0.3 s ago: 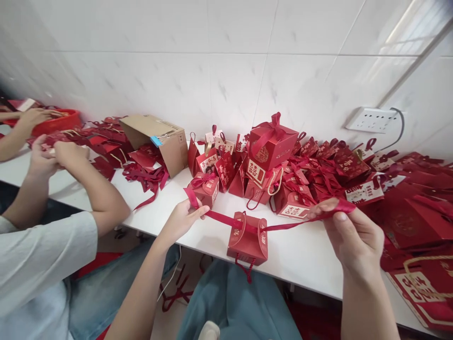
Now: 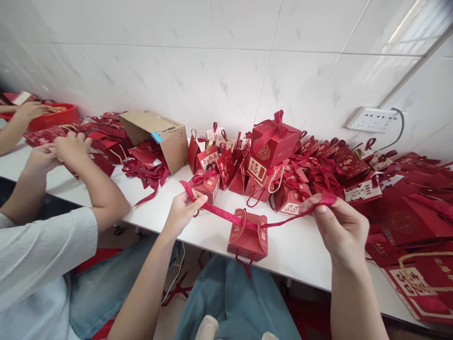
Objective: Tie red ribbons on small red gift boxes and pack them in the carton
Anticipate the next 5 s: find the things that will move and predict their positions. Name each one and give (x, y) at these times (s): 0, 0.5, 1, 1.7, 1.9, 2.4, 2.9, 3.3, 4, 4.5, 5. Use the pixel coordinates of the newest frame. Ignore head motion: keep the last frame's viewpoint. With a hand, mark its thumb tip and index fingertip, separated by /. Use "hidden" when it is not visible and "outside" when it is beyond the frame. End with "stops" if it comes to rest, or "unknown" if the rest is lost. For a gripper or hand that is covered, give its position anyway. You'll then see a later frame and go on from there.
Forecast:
small red gift box with red ribbon: (248, 235) (249, 235) (250, 236) (257, 236) (261, 234) (285, 228) (286, 225) (289, 198) (279, 185) (285, 183) (281, 188)
left hand: (206, 196)/(197, 203) (202, 194)/(190, 204) (198, 188)/(193, 193) (247, 179)/(249, 175) (266, 175)/(266, 174) (286, 174)/(285, 171) (291, 166)/(293, 161) (298, 157)/(304, 146) (289, 149)/(297, 141) (284, 146)/(293, 140) (280, 145)/(283, 147)
right hand: (313, 206)/(311, 200) (326, 206)/(322, 203) (314, 205)/(315, 199) (319, 206)/(312, 205) (334, 209)/(326, 207) (347, 182)/(332, 188) (321, 169)/(314, 174) (328, 149)/(318, 156) (307, 156)/(304, 159) (314, 156)/(314, 158) (307, 189)/(306, 196)

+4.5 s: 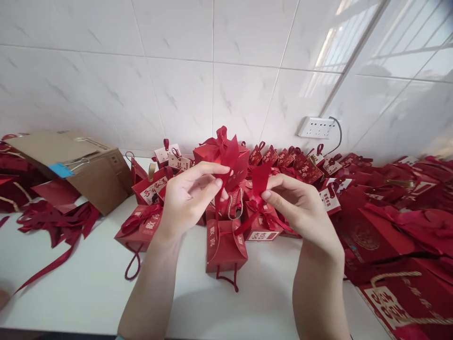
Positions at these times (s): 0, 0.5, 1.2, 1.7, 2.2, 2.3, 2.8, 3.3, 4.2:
left hand: (221, 185)/(230, 177) (217, 182)/(223, 183) (220, 182)/(224, 185) (229, 190)/(231, 194) (233, 194)/(232, 200) (232, 195)/(231, 201) (239, 207)/(234, 215) (231, 194)/(227, 204) (239, 206)/(231, 215)
right hand: (263, 193)/(263, 196) (265, 233)/(266, 240) (246, 240)/(246, 242) (261, 227)/(254, 233) (269, 229)/(261, 237) (268, 228)/(260, 237) (279, 232)/(272, 240) (267, 229)/(259, 239) (267, 247)/(261, 252)

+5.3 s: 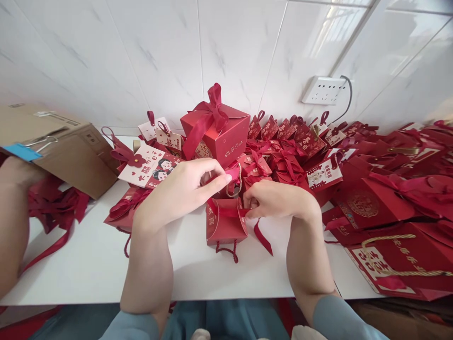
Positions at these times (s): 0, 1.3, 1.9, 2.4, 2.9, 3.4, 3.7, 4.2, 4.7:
small red gift box with red ribbon: (226, 222) (226, 220) (223, 222) (222, 221) (221, 222) (227, 223) (234, 230) stops
left hand: (233, 176)/(223, 186) (202, 144)/(198, 166) (217, 162)/(211, 177) (225, 171)/(215, 184) (212, 158)/(207, 176) (202, 153)/(200, 172) (207, 153)/(204, 172) (211, 159)/(212, 163) (210, 152)/(214, 154)
right hand: (251, 215)/(253, 216) (261, 208)/(268, 215) (262, 211)/(251, 203) (266, 201)/(263, 194) (265, 211)/(263, 208) (288, 212)/(287, 212) (294, 210)/(283, 220) (263, 210)/(243, 217) (257, 199)/(240, 208)

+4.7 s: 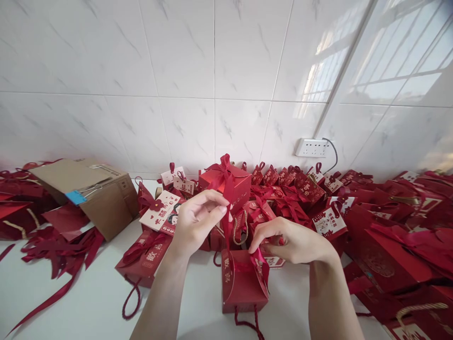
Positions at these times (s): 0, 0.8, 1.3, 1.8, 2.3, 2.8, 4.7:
small red gift box with red ribbon: (244, 281) (243, 290) (250, 324) (254, 304) (243, 295) (243, 295) (245, 298)
left hand: (225, 206)/(227, 207) (233, 215)/(232, 217) (247, 222)/(243, 226) (241, 215)/(242, 217) (234, 210)/(234, 212) (231, 209)/(234, 212) (242, 217)/(243, 218)
right hand: (265, 248)/(248, 256) (250, 236)/(255, 248) unknown

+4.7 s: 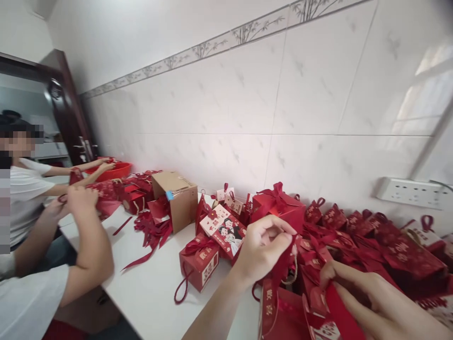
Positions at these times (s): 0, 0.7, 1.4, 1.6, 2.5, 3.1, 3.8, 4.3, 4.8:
small red gift box with red ribbon: (290, 318) (285, 303) (295, 308) (295, 307) (292, 306) (284, 331) (288, 334) (289, 328) (287, 324)
left hand: (294, 233)/(294, 235) (292, 235)/(297, 229) (304, 238)/(317, 237) (303, 233)/(316, 233) (303, 239)/(317, 240) (283, 235)/(293, 236) (233, 252)/(238, 246) (228, 269)/(229, 267) (221, 280)/(220, 285)
right hand: (326, 288)/(323, 294) (300, 250)/(305, 269) (307, 242)/(311, 239) (319, 235)/(318, 240) (304, 268)/(312, 265) (299, 271)/(290, 252) (403, 327)/(393, 311) outside outside

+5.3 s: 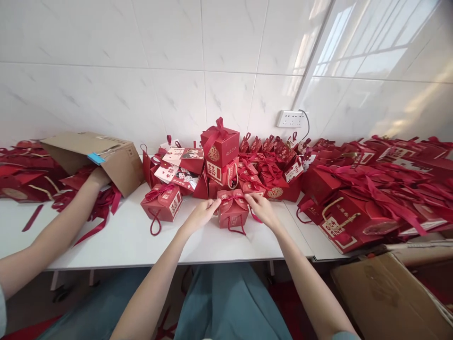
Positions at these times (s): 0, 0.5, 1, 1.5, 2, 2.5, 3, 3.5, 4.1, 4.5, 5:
small red gift box with red ribbon: (232, 209) (230, 208) (231, 216) (231, 218) (231, 218) (229, 220) (229, 220) (228, 218) (227, 219) (228, 219) (234, 223)
left hand: (222, 199)/(216, 211) (217, 199)/(212, 206) (213, 213)/(206, 220) (211, 217)/(203, 225) (217, 214)/(215, 213) (218, 210)/(218, 216) (224, 200)/(215, 209) (230, 196)/(228, 203) (230, 198)/(226, 200) (223, 206)/(225, 209) (234, 209)/(237, 212)
right hand: (244, 194)/(244, 199) (241, 200)/(245, 209) (249, 211)/(254, 221) (249, 212)/(253, 219) (237, 207)/(237, 214) (231, 203)/(224, 204) (230, 203)/(227, 200) (230, 203)/(226, 205) (227, 205)/(235, 206) (229, 204)/(235, 206) (237, 208)/(240, 209)

